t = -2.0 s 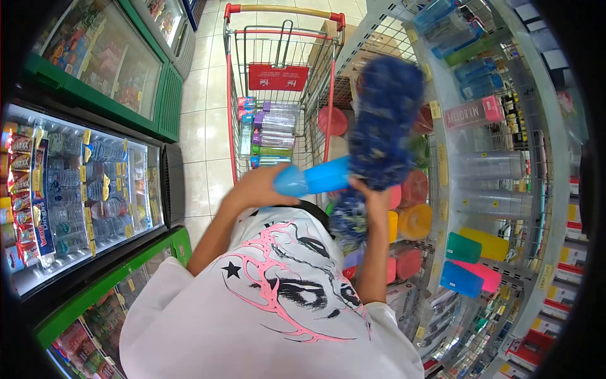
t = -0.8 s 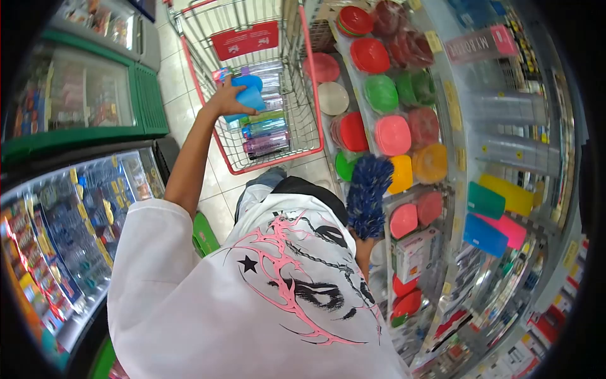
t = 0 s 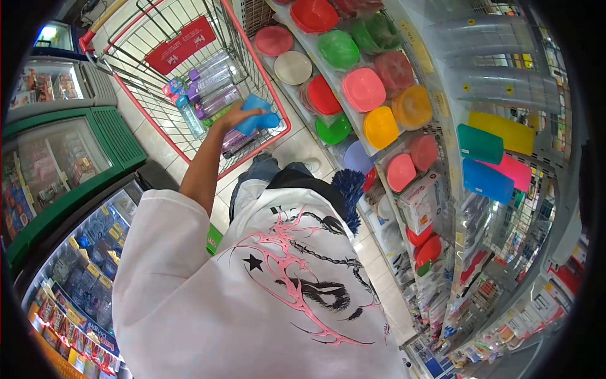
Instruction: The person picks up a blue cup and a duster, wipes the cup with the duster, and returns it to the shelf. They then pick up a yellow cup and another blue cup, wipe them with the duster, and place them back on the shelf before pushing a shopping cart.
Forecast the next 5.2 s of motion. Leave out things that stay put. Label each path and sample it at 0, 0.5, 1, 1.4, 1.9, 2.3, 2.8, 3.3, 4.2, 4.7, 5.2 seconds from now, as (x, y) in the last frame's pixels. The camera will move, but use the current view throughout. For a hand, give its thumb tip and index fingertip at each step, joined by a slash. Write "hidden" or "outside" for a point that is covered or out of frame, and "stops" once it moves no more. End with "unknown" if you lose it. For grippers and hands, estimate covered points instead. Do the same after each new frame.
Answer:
blue fluffy duster: (348, 194) (353, 175) (378, 177) (383, 215) (359, 289) (360, 314) (358, 324) (364, 321) (393, 327) (384, 348) (374, 358)
blue plastic cup: (252, 115) (240, 131) (335, 142) (359, 190) (395, 270) (378, 305) hidden hidden hidden (396, 316) (393, 341)
left hand: (262, 113)/(256, 108) (245, 120)/(235, 110) (332, 122)/(347, 136) (364, 169)/(371, 182) (391, 274)/(393, 269) (394, 301)/(386, 304) (385, 303)/(380, 306) (389, 299)/(384, 302) (420, 316)/(414, 320) (397, 310)/(394, 314) (395, 341)/(390, 340)
right hand: (345, 233)/(349, 231) (348, 202)/(350, 202) (370, 203)/(371, 203) (372, 242)/(372, 240) (359, 305)/(358, 304) (346, 328)/(342, 328) (345, 336)/(338, 335) (352, 334)/(350, 333) (383, 339)/(376, 338) (376, 356)/(371, 354) (369, 364)/(361, 361)

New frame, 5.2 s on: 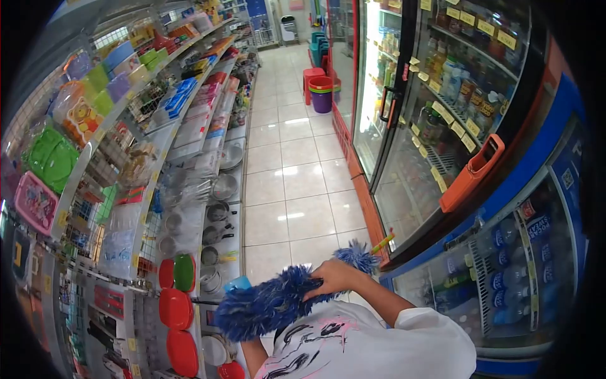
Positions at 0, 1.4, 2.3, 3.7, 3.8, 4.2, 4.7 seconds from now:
blue fluffy duster: (289, 297) (262, 242) (304, 329) outside outside outside outside
blue plastic cup: (238, 287) (258, 201) hidden outside outside outside outside
left hand: (230, 299)/(243, 288) (244, 199)/(259, 204) (315, 280)/(324, 292) outside outside outside outside
right hand: (307, 297)/(325, 281) (266, 262)/(288, 278) (286, 349)/(290, 367) outside outside outside outside

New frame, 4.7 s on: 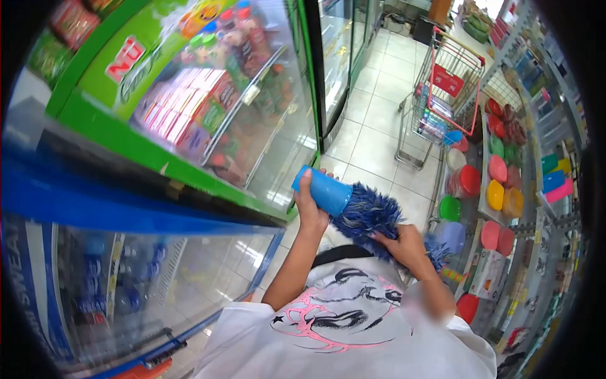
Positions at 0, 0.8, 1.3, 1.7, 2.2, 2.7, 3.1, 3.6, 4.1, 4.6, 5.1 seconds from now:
blue fluffy duster: (379, 223) (422, 190) (463, 185) (468, 197) (467, 158) (463, 116) (456, 114) (456, 123) stops
blue plastic cup: (323, 191) (420, 125) (481, 132) (489, 146) (474, 93) (416, 56) (428, 67) (479, 75) (491, 94) (556, 139) (570, 160)
left hand: (308, 176)/(315, 171) (421, 104)/(417, 107) (485, 121)/(479, 123) (497, 140)/(488, 142) (476, 85)/(472, 87) (409, 45)/(411, 51) (422, 56)/(424, 63) (469, 66)/(474, 77) (487, 91)/(486, 100) (474, 91)/(472, 97) (455, 86)/(453, 92)
right hand: (376, 234)/(390, 236) (445, 166)/(440, 178) (487, 173)/(484, 187) (492, 181)/(488, 195) (490, 135)/(487, 146) (468, 112)/(473, 111) (462, 109)/(466, 105) (477, 75)/(489, 73) (492, 95)/(495, 100) (560, 139)/(565, 151) (573, 152)/(579, 172)

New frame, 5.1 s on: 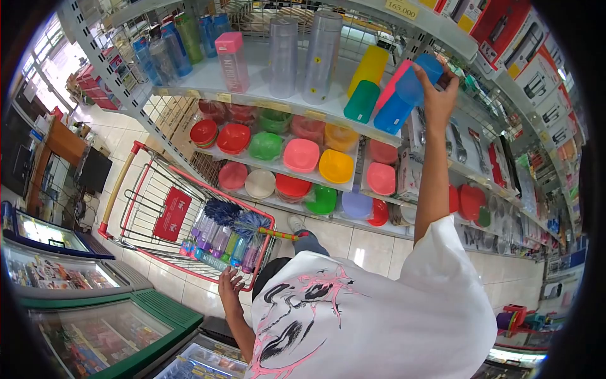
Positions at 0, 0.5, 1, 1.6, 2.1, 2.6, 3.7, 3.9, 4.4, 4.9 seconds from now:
blue plastic cup: (419, 80) (407, 92) (404, 99) (401, 99) (402, 98) (400, 99) (399, 98) (397, 99) stops
left hand: (226, 273)/(230, 268) (227, 281)/(231, 276) (228, 281)/(233, 276) (239, 275)/(241, 271) (298, 216)/(292, 207) (408, 156)/(402, 133) (406, 150)/(401, 131) (402, 148)/(399, 134) stops
right hand: (417, 68)/(440, 69) (402, 79)/(428, 82) (397, 89)/(424, 92) (394, 113)/(407, 101) (395, 110)/(407, 96) (395, 111)/(407, 97) (396, 113)/(407, 97) (395, 114)/(406, 97) (393, 117)/(407, 101) (393, 120)/(404, 102)

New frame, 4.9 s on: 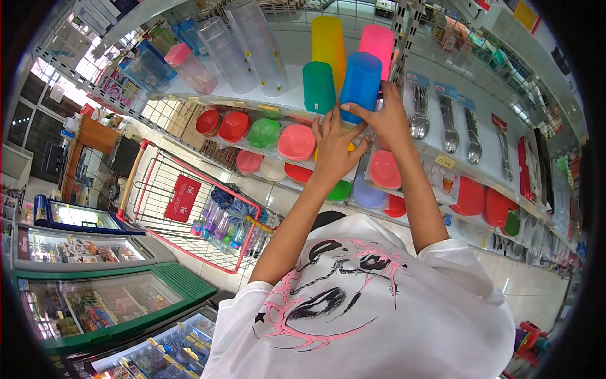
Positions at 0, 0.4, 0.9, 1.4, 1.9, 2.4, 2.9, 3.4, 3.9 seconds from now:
blue fluffy duster: (239, 207) (239, 207) (239, 207) (239, 207) (239, 207) (239, 207) (224, 204) (271, 126) (312, 195)
blue plastic cup stack: hidden hidden hidden hidden hidden hidden hidden (247, 215) (224, 211)
left hand: (366, 140)/(364, 123) (365, 140)/(368, 123) (352, 130)/(338, 98) (345, 131)/(345, 105) (328, 143)/(325, 125) (246, 258)/(238, 248) (223, 253)/(223, 249) (250, 222)/(242, 209) (226, 213)/(221, 207)
right hand: (348, 108)/(375, 81) (365, 108)/(378, 90) (364, 109)/(379, 90) (380, 118)/(380, 95) (380, 122)/(385, 103) (277, 218)/(274, 194) (235, 230)/(244, 227) (286, 222)/(294, 225) (326, 266)/(333, 265)

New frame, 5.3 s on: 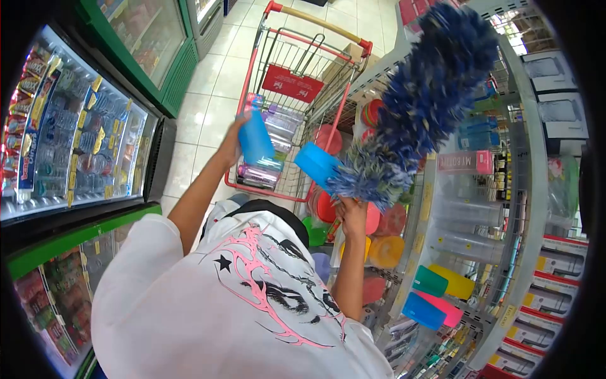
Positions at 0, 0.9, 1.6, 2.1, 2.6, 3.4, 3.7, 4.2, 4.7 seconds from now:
blue fluffy duster: (417, 114) (326, 128) (353, 246) (383, 237) (269, 225) (304, 272) (313, 274) (293, 280) (331, 292)
blue plastic cup stack: (318, 166) (281, 173) (283, 183) (284, 188) stops
blue plastic cup: (255, 137) (239, 172) (275, 168) (264, 175) hidden hidden (296, 292) (307, 294) (318, 295)
left hand: (243, 116)/(253, 118) (273, 169)/(273, 153) (288, 190)/(294, 185) (277, 153)/(277, 161) (234, 205)/(255, 201) (319, 268)/(330, 272) (320, 275)/(330, 280) (317, 282)/(323, 281) (327, 285)/(331, 286)
right hand: (339, 191)/(343, 194) (312, 194)/(313, 194) (294, 283)/(298, 283) (301, 281)/(305, 279) (311, 291)/(325, 281) (304, 336)/(315, 334) (301, 342)/(314, 337) (291, 344)/(308, 340) (298, 346)/(312, 345)

